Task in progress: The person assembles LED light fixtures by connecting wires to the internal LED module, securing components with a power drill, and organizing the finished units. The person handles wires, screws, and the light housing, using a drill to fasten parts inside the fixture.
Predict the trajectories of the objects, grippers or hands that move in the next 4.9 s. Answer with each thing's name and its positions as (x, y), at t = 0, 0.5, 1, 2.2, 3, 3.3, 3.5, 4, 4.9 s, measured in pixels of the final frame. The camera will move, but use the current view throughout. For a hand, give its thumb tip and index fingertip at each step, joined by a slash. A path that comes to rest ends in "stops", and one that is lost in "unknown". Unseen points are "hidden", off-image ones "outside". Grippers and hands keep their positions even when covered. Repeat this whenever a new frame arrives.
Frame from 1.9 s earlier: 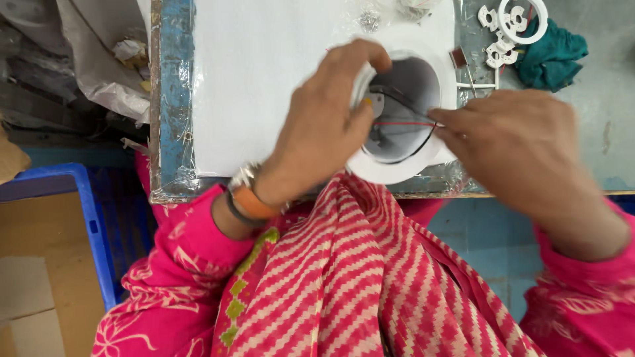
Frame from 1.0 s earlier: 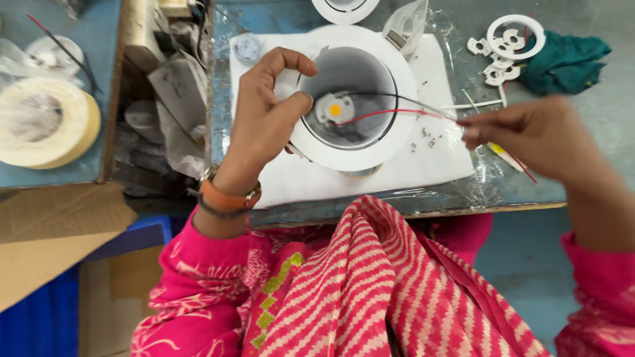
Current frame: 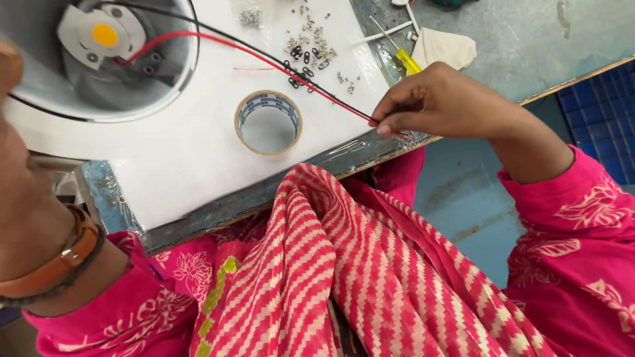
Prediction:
white downlight housing: (99, 60) (275, 57) (315, 56) (276, 48) (254, 44) (211, 19) (196, 19) (291, 61) (279, 43)
red and black wires: (263, 57) (424, 4) (391, 99) (305, 61) (334, 70) (323, 57) (308, 49) (381, 91) (331, 104)
left hand: (96, 79)/(71, 46) (226, 66)/(218, 39) (269, 92)/(265, 66) (211, 53)/(206, 27) (181, 61)/(160, 38) (112, 44)/(64, 16) (112, 36)/(59, 5) (205, 88)/(179, 74) (178, 89)/(153, 69)
right hand: (388, 131)/(381, 121) (380, 54)/(396, 30) (332, 91)/(327, 85) (290, 80)/(277, 70) (343, 150)/(341, 154) (362, 181)/(358, 177) (364, 185)/(360, 178) (350, 149)/(346, 108) (415, 145)/(417, 139)

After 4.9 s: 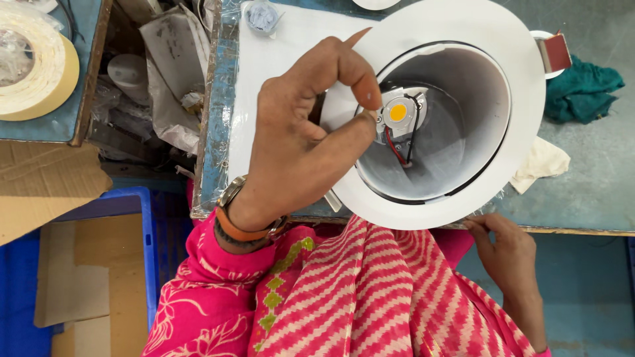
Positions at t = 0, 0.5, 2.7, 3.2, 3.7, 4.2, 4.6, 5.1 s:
white downlight housing: (437, 117) (405, 84) (382, 104) stops
red and black wires: (405, 159) (403, 188) (438, 171) (440, 178) (409, 183) (381, 188) (383, 182) (387, 180)
thin white sleeve tube: (489, 111) (489, 111) (489, 111) (489, 111) (489, 111) (489, 111) (489, 111) (564, 123)
left hand: (360, 120)/(357, 105) (349, 72)/(349, 49) unknown
right hand: (468, 223)/(472, 219) (442, 167)/(427, 164) (376, 159)/(371, 163) (375, 163)/(369, 165) (371, 167)/(365, 169) (398, 209)/(393, 209) (468, 159)/(467, 153) (543, 130)/(550, 128)

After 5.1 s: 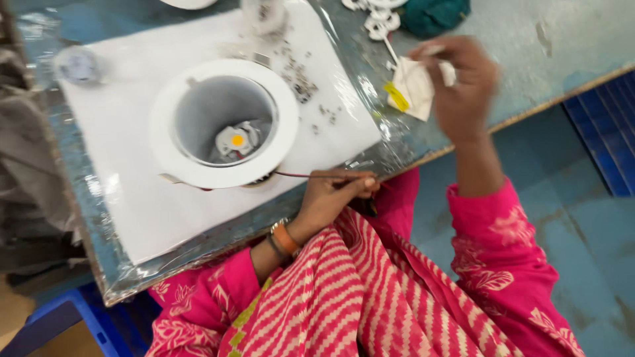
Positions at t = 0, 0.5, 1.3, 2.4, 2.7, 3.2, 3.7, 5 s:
red and black wires: (313, 177) (333, 171) (354, 185) (367, 193) (359, 191) (356, 184) (370, 168) (260, 135)
thin white sleeve tube: (433, 51) (439, 190) (525, 180) (474, 191) (465, 188) (460, 194) (462, 184) hidden
left hand: (366, 181)/(371, 175) (400, 172)/(406, 163) (434, 178)/(437, 174) (450, 190)/(448, 183) (447, 193)/(444, 185) (447, 194)/(442, 193) (363, 182)/(372, 159) (251, 176)/(231, 146)
right hand: (425, 62)/(431, 57) (426, 184)/(433, 166) (499, 185)/(497, 167) (466, 191)/(474, 177) (460, 189)/(467, 176) (458, 193)/(465, 184) (468, 184)/(474, 180) (294, 164)/(293, 159)

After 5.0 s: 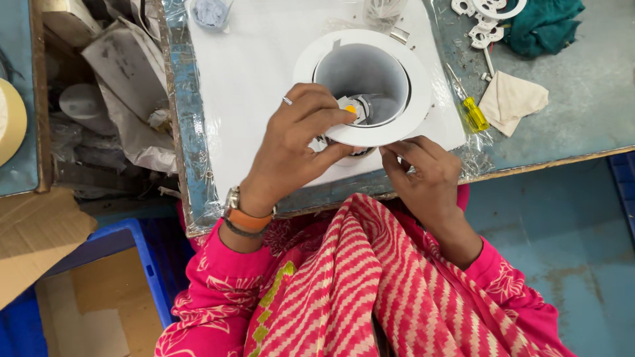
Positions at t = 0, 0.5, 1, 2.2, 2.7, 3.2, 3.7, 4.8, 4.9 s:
white downlight housing: (362, 87) (364, 90) (371, 103) (370, 95) (377, 92) stops
red and black wires: (363, 114) (364, 118) (372, 142) (372, 137) hidden hidden hidden hidden hidden
thin white sleeve tube: hidden hidden hidden hidden hidden hidden (406, 183) (389, 179) (389, 179)
left hand: (356, 150)/(352, 116) (364, 157)/(357, 131) (367, 183)/(367, 156) (369, 181)/(368, 149) (373, 144)/(366, 126) (386, 118)/(381, 115) (381, 105)/(371, 110) (382, 141)/(358, 113) (378, 177)/(343, 133)
right hand: (387, 150)/(389, 144) (388, 156)/(392, 163) (394, 174)/(393, 167) (398, 167)/(399, 161) (396, 169)/(391, 162) (390, 164)/(389, 163) (421, 205)/(418, 205) (481, 151)/(474, 135) (468, 121)/(460, 101)

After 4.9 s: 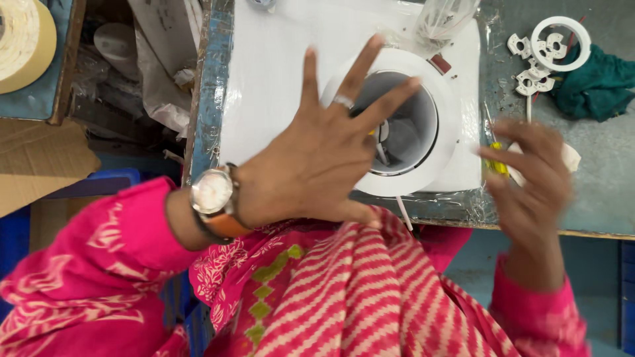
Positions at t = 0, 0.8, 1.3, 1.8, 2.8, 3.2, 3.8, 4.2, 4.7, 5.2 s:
left hand: (372, 207)/(351, 153) (336, 166)/(350, 143) (341, 177)/(341, 150) (355, 169)/(351, 142) (356, 171)/(353, 159) (370, 216)/(362, 157) (205, 121)/(210, 147) (442, 258)/(432, 268) (425, 214)/(420, 222) (295, 30)/(301, 36)
right hand: (480, 176)/(477, 155) (409, 144)/(380, 140) (412, 141)/(387, 128) (422, 128)/(393, 108) (407, 180)/(391, 150) (523, 116)/(525, 102) (417, 133)/(417, 128) (423, 148)/(428, 144) (457, 170)/(457, 167) (443, 109)/(445, 106)

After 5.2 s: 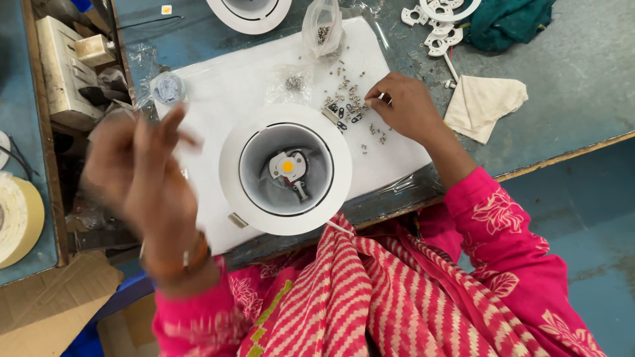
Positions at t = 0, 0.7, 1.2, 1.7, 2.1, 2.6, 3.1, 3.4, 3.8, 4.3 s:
small black oval clip: (367, 103) (313, 78) (311, 76) (312, 80) (308, 87) (292, 95) (310, 89) (303, 84) (281, 90) (273, 88)
left hand: (162, 132)/(170, 132) (308, 84)/(310, 82) (305, 81)/(308, 79) (311, 86)/(308, 79) (311, 92)/(311, 84) (285, 88)/(285, 91) (304, 89)/(304, 90) (299, 82)/(299, 84) (276, 89)/(276, 89) (268, 90)/(267, 90)
right hand: (369, 103)/(370, 99) (327, 82)/(327, 82) (318, 74)/(320, 77) (314, 74)/(312, 72) (313, 90)/(309, 81) (321, 112)/(319, 112) (322, 89)/(319, 85) (322, 85)/(323, 79) (306, 114)/(306, 109) (303, 118)/(295, 115)

